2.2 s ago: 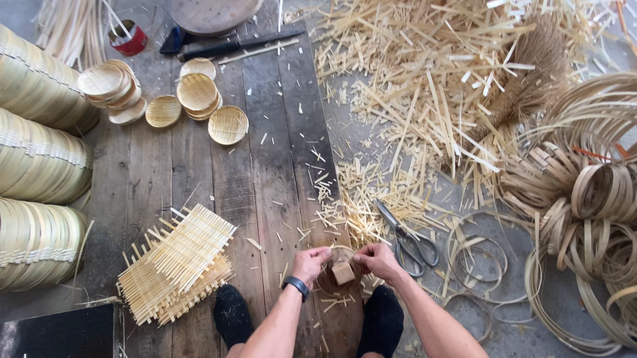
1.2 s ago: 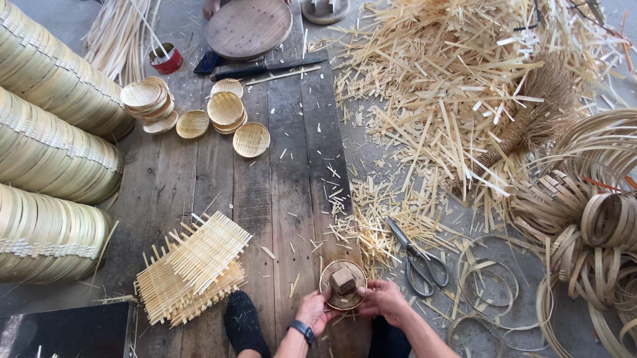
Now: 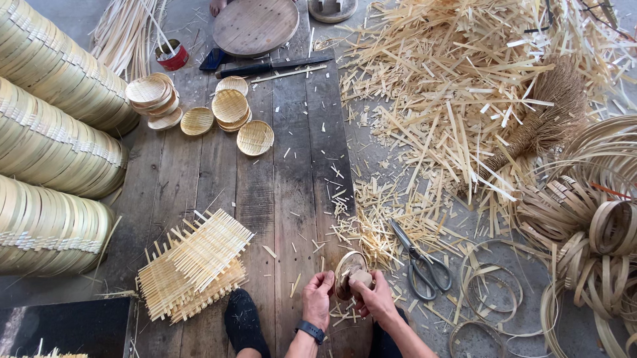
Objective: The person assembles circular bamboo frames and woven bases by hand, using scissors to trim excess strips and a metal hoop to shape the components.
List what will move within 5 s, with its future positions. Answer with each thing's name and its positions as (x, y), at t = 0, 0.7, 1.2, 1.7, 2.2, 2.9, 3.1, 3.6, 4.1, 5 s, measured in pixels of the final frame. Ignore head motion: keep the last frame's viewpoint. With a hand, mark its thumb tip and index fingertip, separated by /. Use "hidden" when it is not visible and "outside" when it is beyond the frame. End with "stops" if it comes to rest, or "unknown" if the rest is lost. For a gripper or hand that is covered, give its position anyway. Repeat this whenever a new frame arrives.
round wooden mold with block handle: (354, 277) (349, 282) (364, 283) (343, 279) (340, 274) hidden hidden hidden hidden hidden
small round woven bamboo dish: (348, 273) (346, 276) (315, 275) (229, 149) stops
woven bamboo mat: (211, 249) (211, 249) (211, 249) (211, 249) (211, 248) (314, 267) (330, 280) (332, 284) (332, 277) (336, 271)
left hand: (330, 273)/(332, 275) (335, 262)/(339, 263) (303, 257)/(302, 255) (332, 277)/(340, 289) (243, 266)/(218, 245) (310, 295)/(321, 286) (334, 319)/(332, 301) (312, 287)/(309, 282) (313, 285)/(309, 276) (336, 302)/(333, 304)
right hand: (352, 281)/(363, 275) (344, 281)/(356, 278) (377, 282)/(369, 283) (365, 276)/(349, 277) (352, 285)/(349, 295) (377, 265)/(361, 274) (359, 280)/(358, 275) (354, 280)/(356, 273) (358, 280)/(362, 273) (362, 276)/(367, 272)

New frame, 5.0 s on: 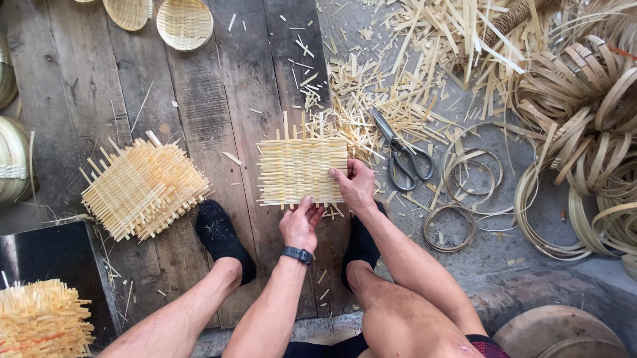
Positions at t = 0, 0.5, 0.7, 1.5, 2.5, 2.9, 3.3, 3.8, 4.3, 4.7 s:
woven bamboo mat: (303, 171) (313, 181) stops
thin bamboo strip hoop: (470, 177) (470, 177) (487, 182) (404, 263) (289, 223) (293, 228) (300, 218) (307, 218) (303, 216) (306, 208)
left hand: (307, 198)/(304, 200) (306, 209)/(311, 213) (311, 216)/(311, 225) (372, 211)/(383, 201) (244, 166)/(271, 177) (266, 163)/(275, 177) (288, 168)/(286, 189) (280, 171)/(289, 195) (278, 164)/(286, 177) (282, 164)/(284, 183)
right hand: (332, 169)/(338, 164) (459, 170)/(465, 167) (481, 178)/(487, 169) (409, 203)/(402, 190) (323, 172)/(323, 166) (335, 157)/(331, 179) (338, 151)/(353, 175) (348, 144)/(353, 169) (341, 148)/(337, 172) (339, 148)/(341, 170)

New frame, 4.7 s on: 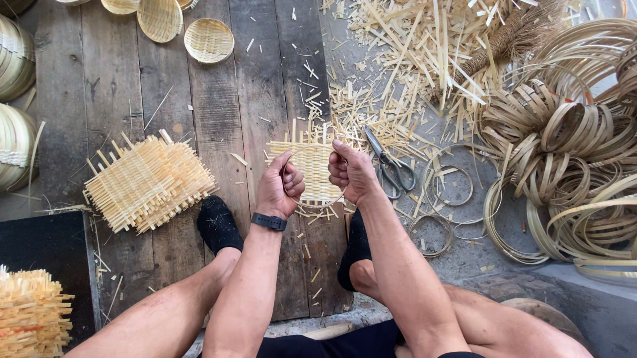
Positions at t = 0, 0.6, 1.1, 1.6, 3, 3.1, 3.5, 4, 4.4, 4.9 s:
thin bamboo strip hoop: (315, 177) (310, 174) (305, 168) (305, 178) (306, 176) (306, 175) (309, 176) (309, 172) (308, 177) (308, 178)
left hand: (285, 151)/(285, 168) (287, 165)/(284, 163) (283, 159)/(279, 159) (284, 173)/(280, 171) (285, 173)/(281, 169) (285, 172)/(281, 168) (308, 151)/(310, 149) (302, 148)/(308, 148) (309, 146)/(306, 148) (308, 146)/(302, 152)
right hand: (337, 141)/(338, 160) (333, 166)/(337, 162) (329, 161)/(332, 157) (328, 173)/(331, 169) (329, 168)/(334, 168) (330, 167)/(333, 167) (306, 193)/(305, 204) (311, 189)/(311, 206) (323, 156)/(330, 170) (323, 156)/(329, 170)

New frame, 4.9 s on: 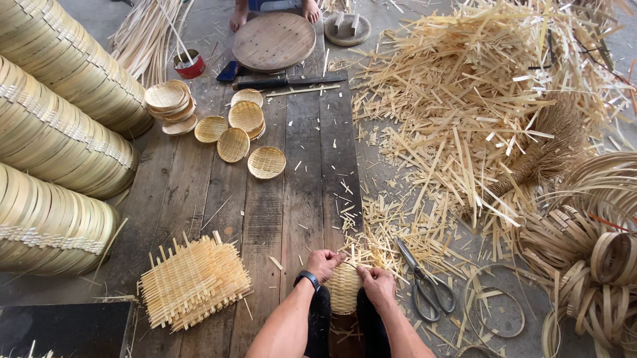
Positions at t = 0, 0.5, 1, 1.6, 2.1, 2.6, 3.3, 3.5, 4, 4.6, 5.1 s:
round wooden mold with block handle: hidden hidden hidden (344, 283) (346, 266) (345, 273) (345, 277) (346, 280) (345, 285) (341, 287) (343, 276)
woven bamboo mat: (345, 283) (343, 280) (348, 280) (347, 280) (349, 265) (347, 271) (346, 276) (345, 278) (344, 284) (339, 285) (341, 274)
large metal scissors: (423, 279) (423, 279) (423, 279) (421, 281) (419, 291) (395, 309) (390, 285) (388, 282) (385, 285) (388, 290) (391, 289)
thin bamboo strip hoop: (344, 288) (343, 286) (346, 287) (342, 283) (346, 266) (345, 273) (345, 277) (346, 279) (344, 284) (340, 286) (342, 274)
left hand: (346, 256)/(340, 261) (328, 261)/(325, 265) (350, 261)/(344, 262) (341, 302)/(345, 281) (348, 279)/(347, 257) (348, 288)/(349, 267) (338, 291)/(350, 265) (351, 287)/(339, 267) (341, 293)/(351, 275) (348, 292)/(351, 279) (355, 285)/(341, 266)
right hand: (359, 267)/(366, 282) (360, 266)/(364, 279) (394, 254)/(397, 264) (421, 308)/(433, 294) (425, 315)/(428, 306) (388, 321)/(405, 315) (412, 295)/(416, 292) (399, 296)/(412, 286) (395, 299)/(407, 283) (408, 298)/(412, 293) (402, 308)/(415, 289)

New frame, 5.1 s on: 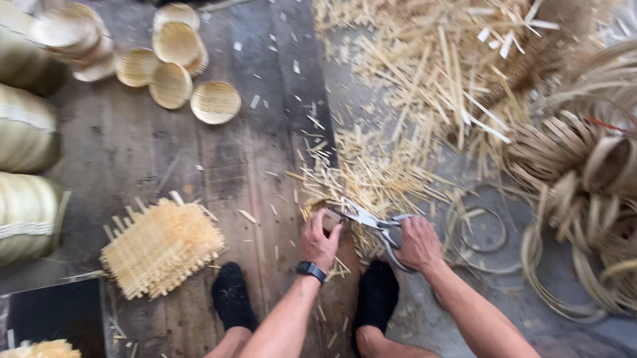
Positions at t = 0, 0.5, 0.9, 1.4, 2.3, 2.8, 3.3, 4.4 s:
round wooden mold with block handle: (326, 219) (341, 220) (336, 219) (336, 222) (337, 222) (343, 232) (340, 236) (331, 237)
woven bamboo mat: (325, 216) (338, 218) (333, 217) (333, 222) (335, 222) (343, 232) (342, 236) (332, 232)
large metal scissors: (378, 226) (380, 220) (380, 218) (376, 218) (377, 221) (409, 209) stops
thin bamboo strip hoop: (325, 218) (337, 220) (333, 220) (333, 224) (335, 223) (343, 232) (342, 236) (332, 232)
left hand: (340, 226)/(324, 210) (339, 232)/(340, 210) (346, 232)/(342, 208) (342, 233)/(336, 209) (338, 236)/(351, 224) (330, 217)/(328, 213) (328, 219)/(326, 217) (319, 237)/(320, 228)
right hand: (389, 242)/(403, 222) (393, 234)/(407, 219) (391, 230)/(407, 218) (384, 233)/(398, 216) (396, 231)/(404, 226) (364, 229)/(366, 221) (356, 221)/(357, 224) (351, 231)/(355, 240)

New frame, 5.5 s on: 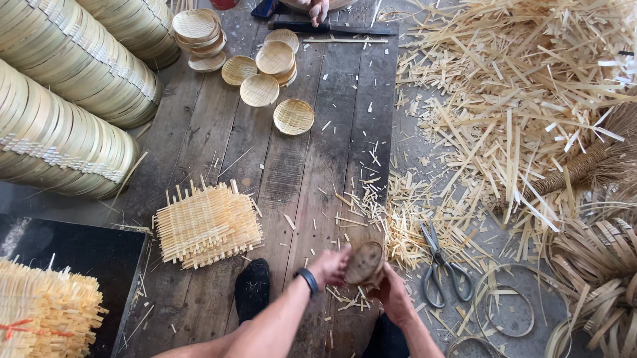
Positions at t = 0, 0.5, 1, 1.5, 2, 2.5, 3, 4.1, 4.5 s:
round wooden mold with block handle: (364, 265) (350, 256) (346, 254) (345, 255) (345, 255) hidden hidden hidden hidden
thin bamboo strip hoop: (510, 311) (510, 311) (510, 311) (510, 311) (510, 311) (510, 311) (510, 311) (523, 309) (479, 294)
woven bamboo mat: (199, 224) (199, 224) (201, 218) (219, 200) (327, 224) (334, 231) (217, 209) stops
woven bamboo mat: hidden hidden hidden (221, 203) (329, 227) (347, 251) (350, 248) (346, 253) (366, 266)
left hand: (348, 244)/(349, 260) (243, 252)/(229, 204) (219, 236)/(213, 223) (242, 200)/(241, 200) (331, 238)/(328, 241) (327, 232)/(324, 235) (320, 241)/(297, 223) (327, 253)/(309, 236) (362, 241)/(361, 232)
right hand: (388, 265)/(369, 267) (366, 267)/(362, 274) (370, 271)/(364, 275) (374, 273)/(366, 278) (394, 258)/(379, 262) (369, 267)/(366, 262) (373, 265)/(382, 259) (510, 313)/(517, 311) (470, 291)/(466, 291)

